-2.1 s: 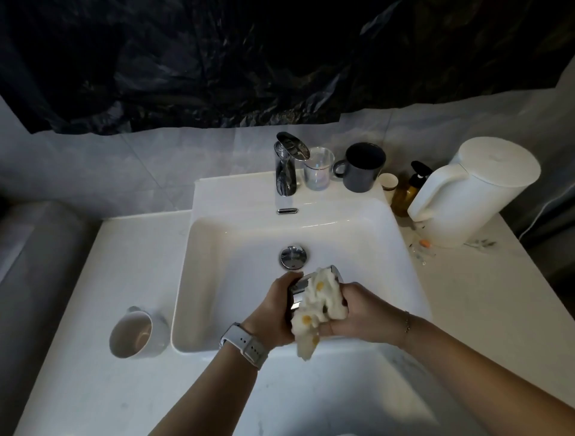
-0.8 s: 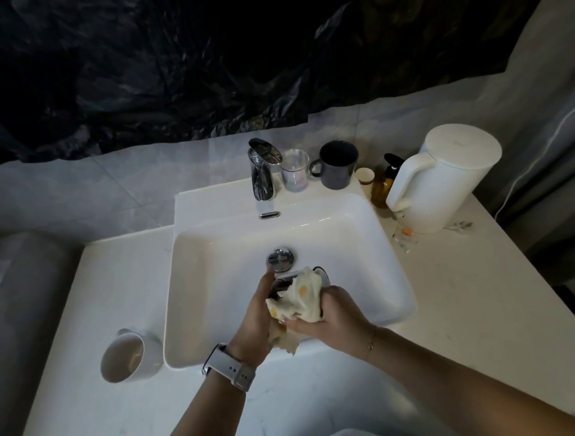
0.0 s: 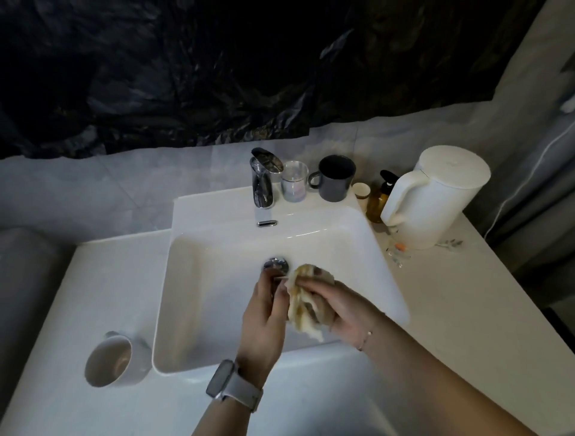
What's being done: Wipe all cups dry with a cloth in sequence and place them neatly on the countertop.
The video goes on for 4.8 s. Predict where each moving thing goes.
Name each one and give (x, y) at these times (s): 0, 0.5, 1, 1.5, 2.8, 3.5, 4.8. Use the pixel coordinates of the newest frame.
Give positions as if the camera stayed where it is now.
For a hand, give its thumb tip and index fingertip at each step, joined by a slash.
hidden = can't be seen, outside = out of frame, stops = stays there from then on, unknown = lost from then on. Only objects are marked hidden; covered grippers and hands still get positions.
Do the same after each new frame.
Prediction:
smoky gray glass: (287, 295) (288, 323) (290, 327) hidden (275, 282) (294, 292) (300, 299)
cream polka-dot cloth: (307, 298) (308, 308) (311, 333) (300, 340) (303, 265) (320, 304) (346, 324)
left hand: (284, 283)/(293, 280) (284, 302)/(290, 304) (295, 308)/(298, 313) (279, 311)/(288, 324) (254, 275)/(274, 280) (270, 271)/(294, 288) (275, 281)/(302, 292)
right hand: (294, 281)/(283, 283) (292, 290)/(286, 299) (303, 318)/(293, 328) (287, 335)/(277, 342) (309, 259)/(296, 251) (303, 282)/(308, 286) (312, 301)/(326, 314)

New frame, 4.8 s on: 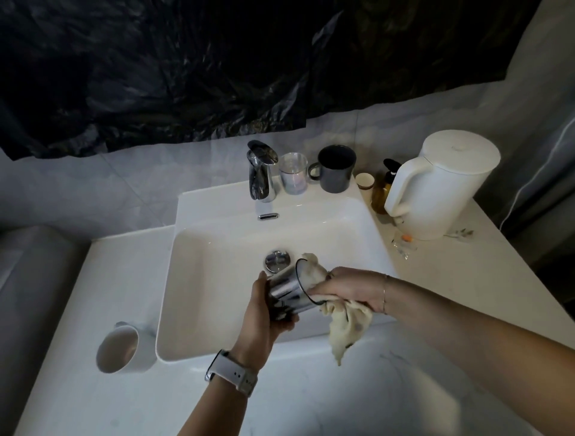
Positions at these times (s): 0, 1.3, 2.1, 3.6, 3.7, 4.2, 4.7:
smoky gray glass: (294, 289) (268, 273) (280, 274) (264, 276) (270, 283) (271, 269) (298, 264)
cream polka-dot cloth: (340, 315) (288, 253) (308, 273) (300, 285) (308, 268) (310, 297) (324, 297)
left hand: (270, 272)/(296, 283) (261, 249)/(285, 249) (280, 252)/(283, 258) (259, 261)/(280, 267) (265, 268)/(283, 268) (271, 258)/(267, 262) (322, 289)/(291, 248)
right hand: (306, 292)/(319, 305) (274, 258)/(270, 268) (289, 280)/(287, 270) (279, 290)/(272, 280) (287, 272)/(278, 267) (292, 292)/(285, 287) (321, 276)/(296, 277)

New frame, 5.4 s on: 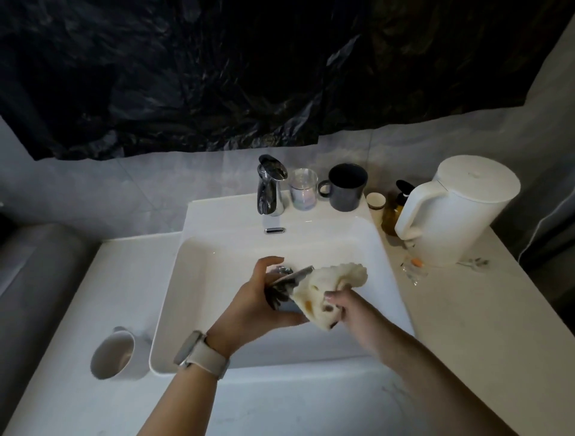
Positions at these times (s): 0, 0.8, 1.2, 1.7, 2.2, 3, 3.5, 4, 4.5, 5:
smoky gray glass: (289, 293) (305, 321) (303, 322) (314, 317) (290, 294) (296, 284) (250, 293) (120, 315) (56, 365) (81, 364)
cream polka-dot cloth: (325, 289) (326, 297) (328, 296) (343, 295) (370, 271) (336, 276) (313, 309) (245, 304) (179, 303) (188, 308)
left hand: (305, 320)/(287, 266) (282, 298)/(296, 280) (280, 294)/(298, 300) (303, 278)/(309, 287) (261, 267)/(291, 281) (312, 298)/(291, 277) (251, 279)/(257, 283) (123, 313)/(108, 301) (74, 360)/(36, 354) (93, 367)/(55, 357)
right hand: (308, 295)/(303, 284) (304, 303)/(290, 298) (295, 311)/(290, 310) (317, 300)/(301, 289) (339, 279)/(341, 272) (337, 263)/(306, 263) (303, 300)/(295, 291) (241, 321)/(260, 335) (170, 306)/(183, 326) (181, 318)/(191, 334)

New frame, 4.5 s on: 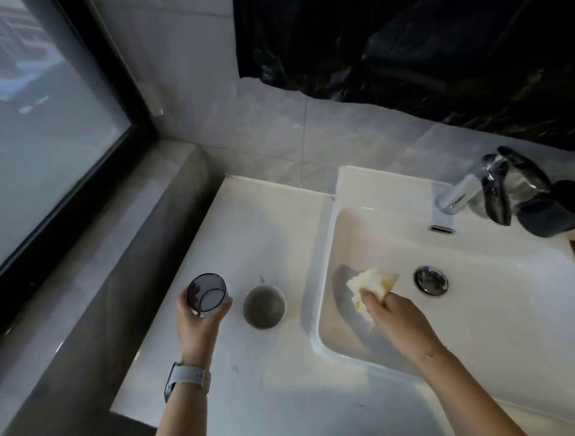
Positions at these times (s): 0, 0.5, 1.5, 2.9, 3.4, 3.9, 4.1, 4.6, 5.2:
smoky gray glass: (207, 295) (218, 297) (209, 293) stops
clear iridescent glass: (512, 191) (512, 191) (512, 191) (507, 192) (513, 221) (539, 331) (527, 335) (509, 335) (508, 322)
cream polka-dot cloth: (370, 289) (369, 294) outside hidden hidden outside outside (514, 355) (508, 338)
left hand: (232, 300)/(198, 282) (238, 308)/(202, 285) outside (527, 214)/(477, 183) (526, 238)/(495, 218) (542, 336)/(517, 309) (540, 332)/(505, 305) (483, 288)/(487, 311) (491, 292)/(487, 306)
right hand: (363, 289)/(371, 315) (360, 302)/(371, 323) outside unknown

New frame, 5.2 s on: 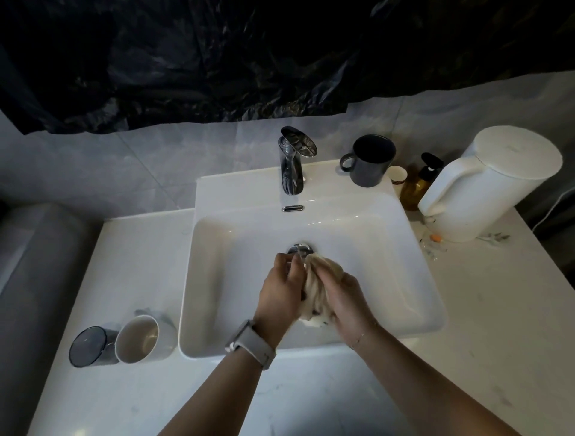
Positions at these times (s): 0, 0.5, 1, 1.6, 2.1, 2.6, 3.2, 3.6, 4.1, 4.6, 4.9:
clear iridescent glass: (306, 277) (311, 273) (319, 283) (310, 288) (305, 281) (300, 287) (309, 277) (303, 276) (295, 273) (284, 284) (290, 279)
cream polka-dot cloth: (317, 289) (324, 303) (321, 302) (308, 312) (307, 294) (314, 298) (325, 281) (312, 293) (369, 284) (311, 273) (318, 267)
left hand: (298, 255)/(302, 267) (312, 265)/(311, 264) (286, 256)/(310, 267) (283, 266)/(294, 272) (275, 259)/(289, 268) (276, 257)/(323, 277) (271, 260)/(297, 264) (280, 266)/(292, 267) (267, 265)/(289, 272) (269, 276)/(294, 280) (267, 263)/(293, 271)
right hand: (309, 261)/(300, 272) (315, 253)/(301, 268) (303, 278)/(304, 284) (295, 285)/(288, 280) (289, 306)/(286, 286) (284, 324)/(287, 297) (295, 294)/(290, 279) (314, 248)/(321, 286) (394, 229)/(376, 250) (313, 263)/(302, 264) (318, 265)/(317, 255)

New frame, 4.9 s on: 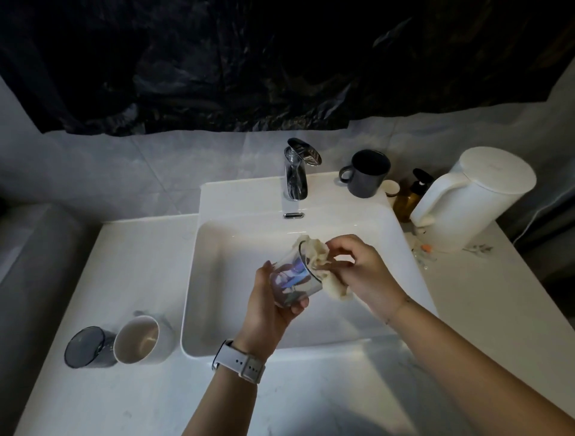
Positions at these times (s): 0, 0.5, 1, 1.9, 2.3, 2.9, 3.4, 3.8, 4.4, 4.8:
clear iridescent glass: (296, 276) (307, 280) (308, 302) (304, 303) (307, 285) (292, 309) (296, 272) (297, 280) (308, 289) (316, 277)
cream polka-dot cloth: (322, 266) (311, 304) (312, 295) (323, 305) (326, 327) (307, 299) (316, 299) (370, 285) (328, 290) (340, 275)
left hand: (274, 261)/(299, 269) (279, 251)/(304, 265) (284, 269)/(298, 291) (289, 261)/(300, 286) (280, 250)/(294, 266) (289, 266)/(286, 292) (286, 286)/(283, 252) (282, 283)/(290, 273) (294, 276)/(301, 273) (317, 266)/(315, 262)
right hand: (322, 264)/(321, 255) (309, 284)/(300, 283) (328, 290)/(328, 293) (322, 296)/(321, 310) (309, 314)/(316, 312) (318, 299)/(329, 305) (315, 288)/(328, 310) (384, 251)/(365, 251) (322, 252)/(305, 266) (341, 247)/(326, 259)

